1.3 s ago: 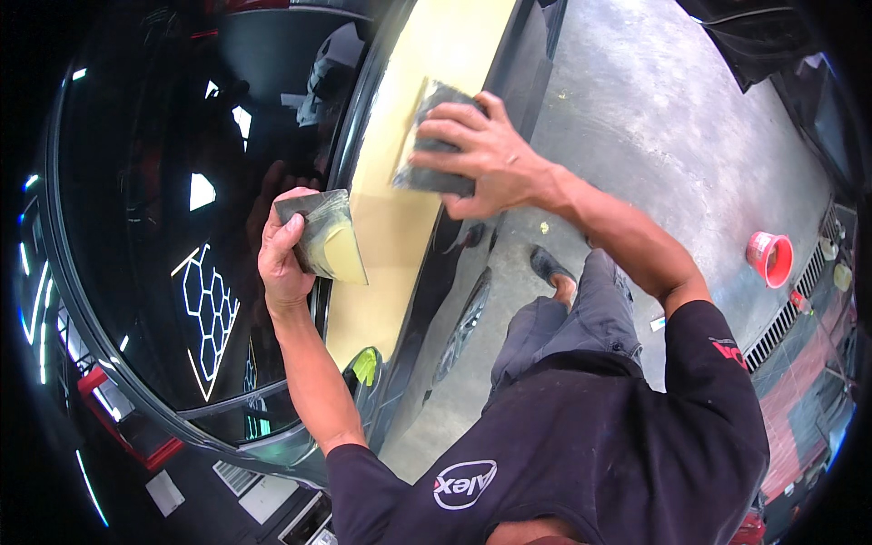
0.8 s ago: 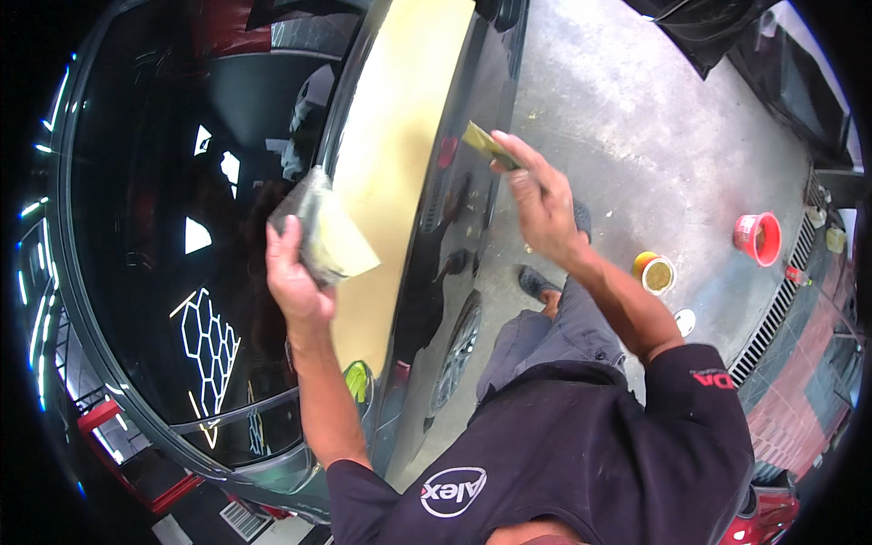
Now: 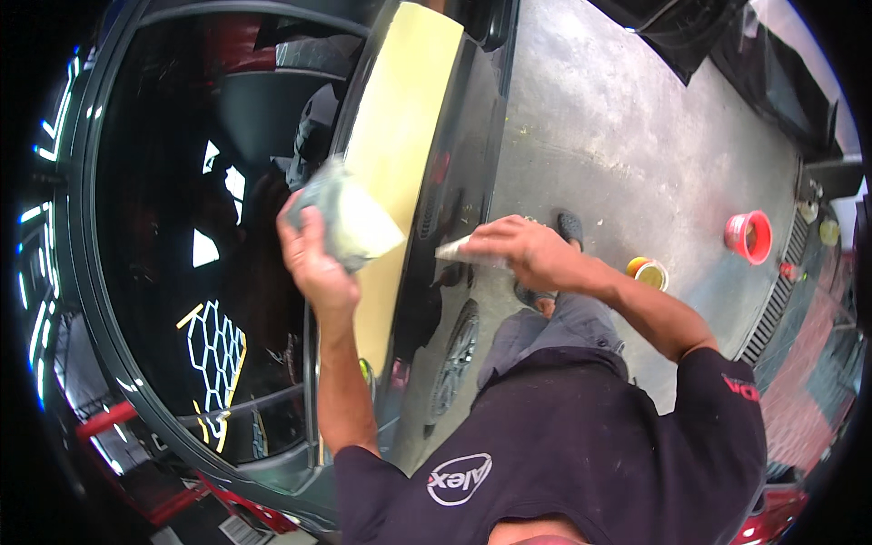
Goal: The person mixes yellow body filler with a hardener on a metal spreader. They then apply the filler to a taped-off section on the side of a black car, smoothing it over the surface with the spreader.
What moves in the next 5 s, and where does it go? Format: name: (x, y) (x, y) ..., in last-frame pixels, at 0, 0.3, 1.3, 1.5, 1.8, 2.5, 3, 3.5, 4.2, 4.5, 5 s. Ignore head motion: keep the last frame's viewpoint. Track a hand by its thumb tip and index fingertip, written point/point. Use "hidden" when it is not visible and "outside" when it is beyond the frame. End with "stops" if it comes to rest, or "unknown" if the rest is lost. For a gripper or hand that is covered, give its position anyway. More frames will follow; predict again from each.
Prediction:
metal spreader loaded with yellow filler: (345, 218) (300, 250) (295, 282) stops
smudged gray metal spreader: (473, 252) (466, 101) (403, 39) (404, 43) (406, 35) (406, 37) (404, 36) (396, 62) (404, 41) (403, 40) (397, 63)
left hand: (305, 211)/(305, 189) (268, 239)/(273, 219) (261, 268)/(271, 252) (264, 270)/(276, 258) stops
right hand: (508, 261)/(464, 248) (472, 110)/(464, 108) (414, 58)/(399, 34) (413, 59)/(396, 35) (415, 52)/(399, 28) (415, 53)/(399, 29) (415, 54)/(398, 25) (405, 76)/(388, 48) (411, 56)/(396, 32) (410, 55)/(396, 32) (402, 80)/(389, 50)

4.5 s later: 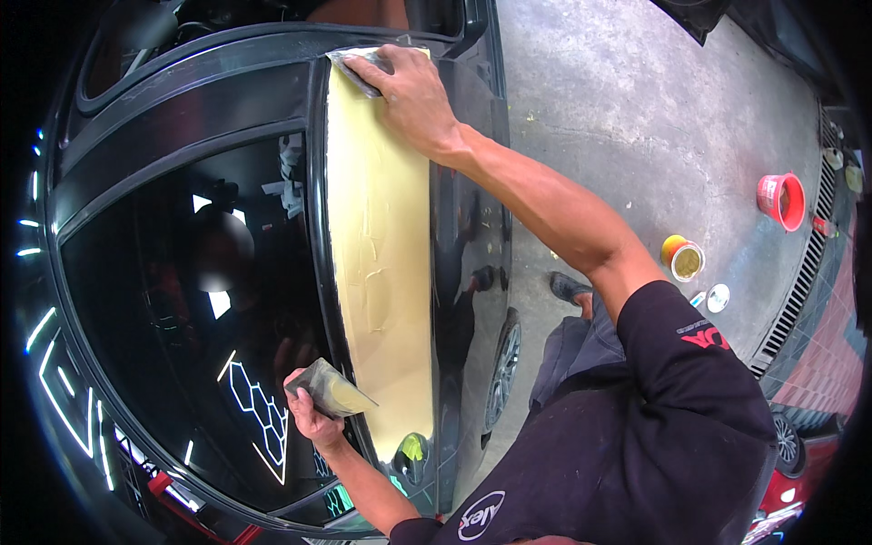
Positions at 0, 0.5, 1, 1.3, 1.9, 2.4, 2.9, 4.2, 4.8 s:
smudged gray metal spreader: (365, 69) (365, 107) (371, 177) (374, 221) (388, 309) (404, 306) (374, 73) (369, 123) (381, 238)
left hand: (295, 391)/(302, 371) (294, 391)/(299, 371) (289, 387)/(296, 366) (289, 386)/(294, 362) (283, 383)/(285, 355) (282, 382)/(288, 355) (287, 389)/(289, 367) (291, 394)/(296, 374) (282, 382)/(284, 357)
right hand: (380, 87)/(351, 62) (380, 127)/(350, 93) (388, 195)/(352, 163) (396, 236)/(354, 209) (401, 323)/(366, 306) (421, 318)/(387, 305) (394, 92)/(361, 62) (382, 143)/(347, 119) (393, 260)/(355, 236)

